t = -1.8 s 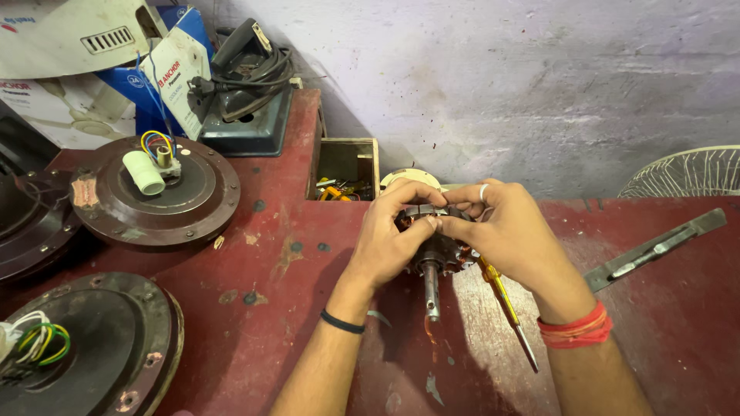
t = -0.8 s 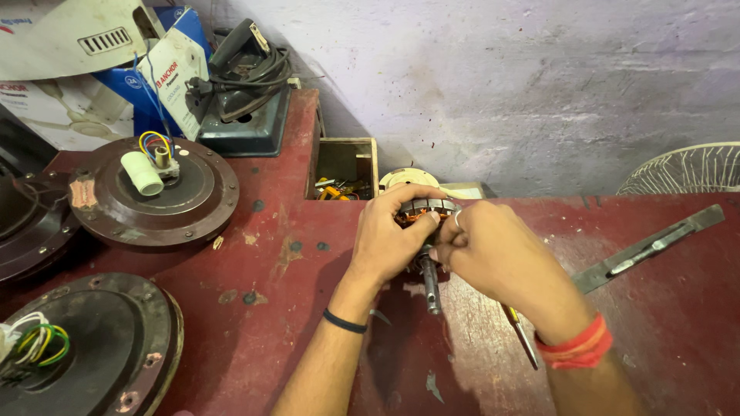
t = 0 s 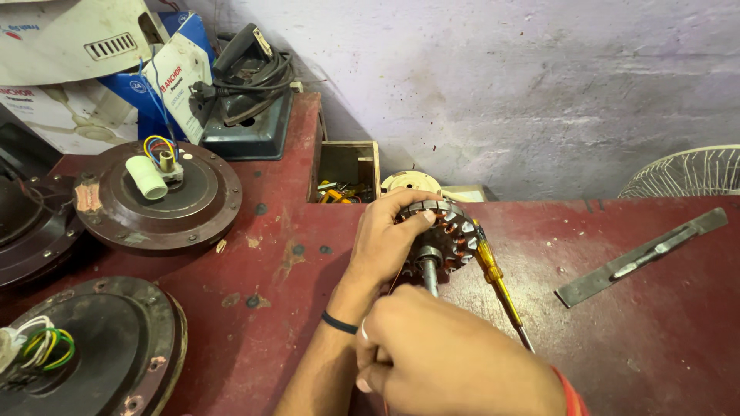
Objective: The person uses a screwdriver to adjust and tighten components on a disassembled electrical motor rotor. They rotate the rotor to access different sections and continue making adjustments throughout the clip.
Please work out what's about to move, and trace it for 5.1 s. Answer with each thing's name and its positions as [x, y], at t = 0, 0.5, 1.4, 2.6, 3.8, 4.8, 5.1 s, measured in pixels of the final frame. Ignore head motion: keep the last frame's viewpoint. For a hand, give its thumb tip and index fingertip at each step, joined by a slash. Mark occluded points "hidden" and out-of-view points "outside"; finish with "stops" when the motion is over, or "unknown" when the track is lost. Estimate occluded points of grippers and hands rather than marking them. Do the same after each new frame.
left hand: [429, 218]/[435, 199] [441, 218]/[432, 206] [430, 214]/[429, 188] [420, 209]/[428, 192] [420, 204]/[428, 195] [442, 223]/[439, 205] [451, 226]/[447, 208]
right hand: [372, 383]/[377, 380] [456, 215]/[449, 204] [443, 210]/[437, 199] [446, 208]/[438, 198] [452, 292]/[454, 295] [475, 221]/[474, 220] [480, 204]/[479, 198]

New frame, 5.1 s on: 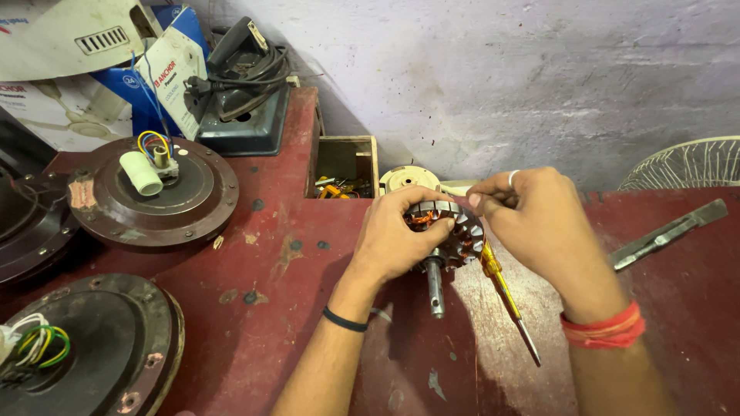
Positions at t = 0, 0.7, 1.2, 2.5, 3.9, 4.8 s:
motor rotor with copper windings and steel shaft: [438, 238] [444, 241] [439, 240] [432, 238] [418, 232] [415, 231]
yellow screwdriver with black tape: [504, 295] [504, 295] [504, 295] [504, 295] [567, 171] [512, 218]
left hand: [451, 223]/[446, 204] [464, 238]/[448, 186] [445, 229]/[451, 190] [431, 211]/[444, 201] [404, 197]/[413, 188] [399, 194]/[403, 186]
right hand: [480, 200]/[478, 193] [465, 202]/[463, 204] [450, 227]/[442, 205] [437, 270]/[441, 266] [523, 185]/[529, 180] [460, 200]/[475, 198]

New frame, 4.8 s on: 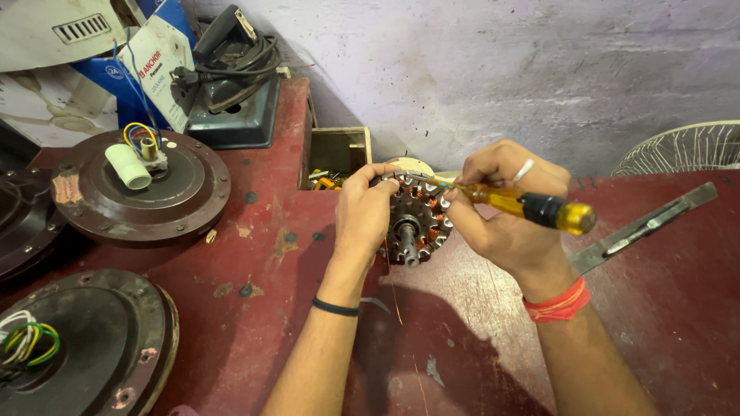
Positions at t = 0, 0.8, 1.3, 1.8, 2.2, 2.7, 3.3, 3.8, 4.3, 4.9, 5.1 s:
motor rotor with copper windings and steel shaft: [409, 221] [413, 249] [418, 256] [410, 223] [404, 222] [402, 223] [398, 222] [404, 222] [416, 225] stops
yellow screwdriver with black tape: [506, 201] [459, 232] [562, 167] [553, 203] [535, 230] [485, 258] [471, 266] [469, 259] [602, 138] [557, 131] [549, 138]
left hand: [392, 183]/[396, 176] [409, 186]/[417, 182] [403, 216]/[405, 174] [394, 190]/[394, 141] [404, 193]/[398, 149] [398, 191]/[388, 155] [392, 189]/[384, 163] [397, 188]/[385, 161] [416, 196]/[412, 172] [418, 190]/[414, 174] [418, 191]/[415, 175]
right hand: [454, 186]/[469, 183] [439, 220]/[447, 211] [513, 165]/[507, 169] [503, 178]/[500, 185] [484, 200]/[487, 200] [452, 224]/[455, 220] [436, 230]/[448, 228] [442, 222]/[449, 225] [566, 121]/[570, 105] [520, 122]/[506, 136] [512, 128]/[499, 144]

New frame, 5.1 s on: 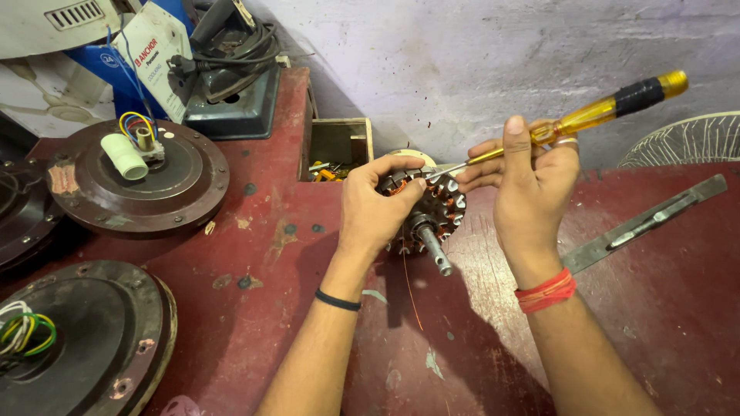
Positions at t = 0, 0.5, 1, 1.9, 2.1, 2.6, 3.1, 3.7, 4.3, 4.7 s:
motor rotor with copper windings and steel shaft: [421, 214] [420, 211] [424, 218] [428, 216] [427, 216] [435, 211] stops
yellow screwdriver with black tape: [557, 128] [542, 154] [563, 149] [564, 110] [537, 104] [517, 104] [484, 139] [486, 133] [482, 135] [489, 133]
left hand: [421, 182]/[418, 166] [422, 182]/[416, 162] [432, 192]/[431, 175] [431, 230]/[431, 202] [430, 229]/[423, 204] [443, 222]/[421, 195] [444, 222]/[423, 197] [443, 219]/[419, 196] stops
right hand: [519, 118]/[505, 134] [516, 136]/[505, 148] [519, 139]/[543, 129] [512, 123]/[538, 106] [489, 133]/[510, 112] [468, 147]/[479, 128] [458, 168]/[460, 173] [462, 158]/[465, 163] [457, 159]/[459, 164] [457, 162]/[465, 165]

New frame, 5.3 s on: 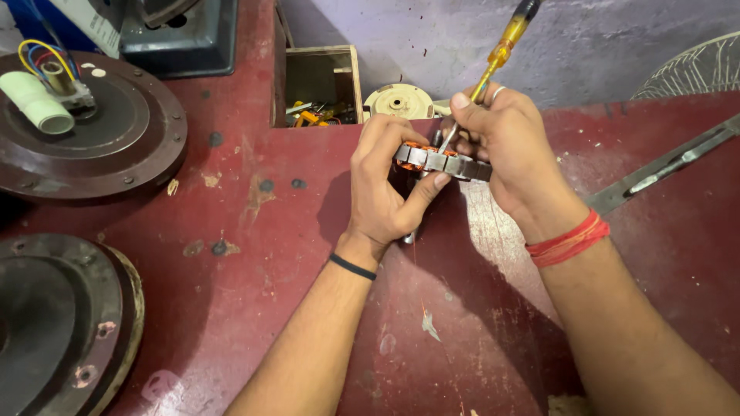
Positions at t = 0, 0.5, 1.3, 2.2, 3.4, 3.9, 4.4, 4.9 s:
motor rotor with copper windings and steel shaft: [437, 163] [438, 164] [448, 162] [478, 264] [461, 282] [439, 274] [448, 216] [445, 215]
yellow screwdriver with black tape: [494, 66] [499, 61] [526, 150] [568, 121] stops
left hand: [452, 174]/[418, 153] [451, 177]/[418, 148] [451, 184]/[431, 135] [457, 301]/[442, 275] outside [415, 288]/[444, 305] [436, 225]/[456, 252] [444, 223]/[461, 252]
right hand: [457, 95]/[457, 104] [455, 95]/[459, 106] [517, 207]/[524, 204] [527, 290]/[539, 225] [467, 356]/[445, 326] [471, 320]/[464, 285] [504, 273]/[500, 213] [492, 261]/[494, 200]

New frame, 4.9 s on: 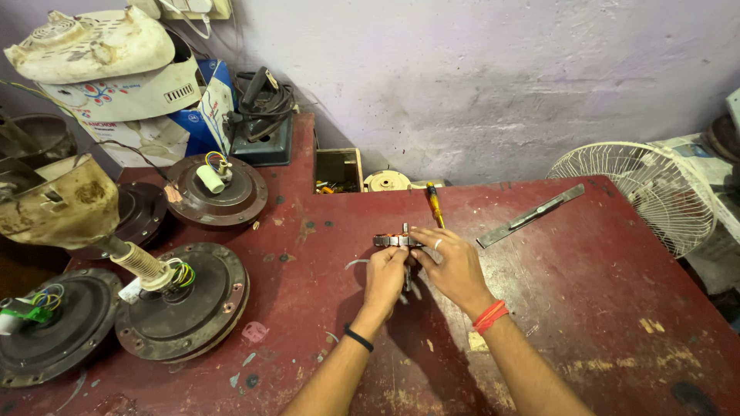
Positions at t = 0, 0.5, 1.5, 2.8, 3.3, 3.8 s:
left hand: [403, 248]/[412, 261] [399, 245]/[412, 262] [403, 258]/[415, 281] [406, 286]/[410, 311] [400, 275]/[402, 276] [402, 327]/[403, 327]

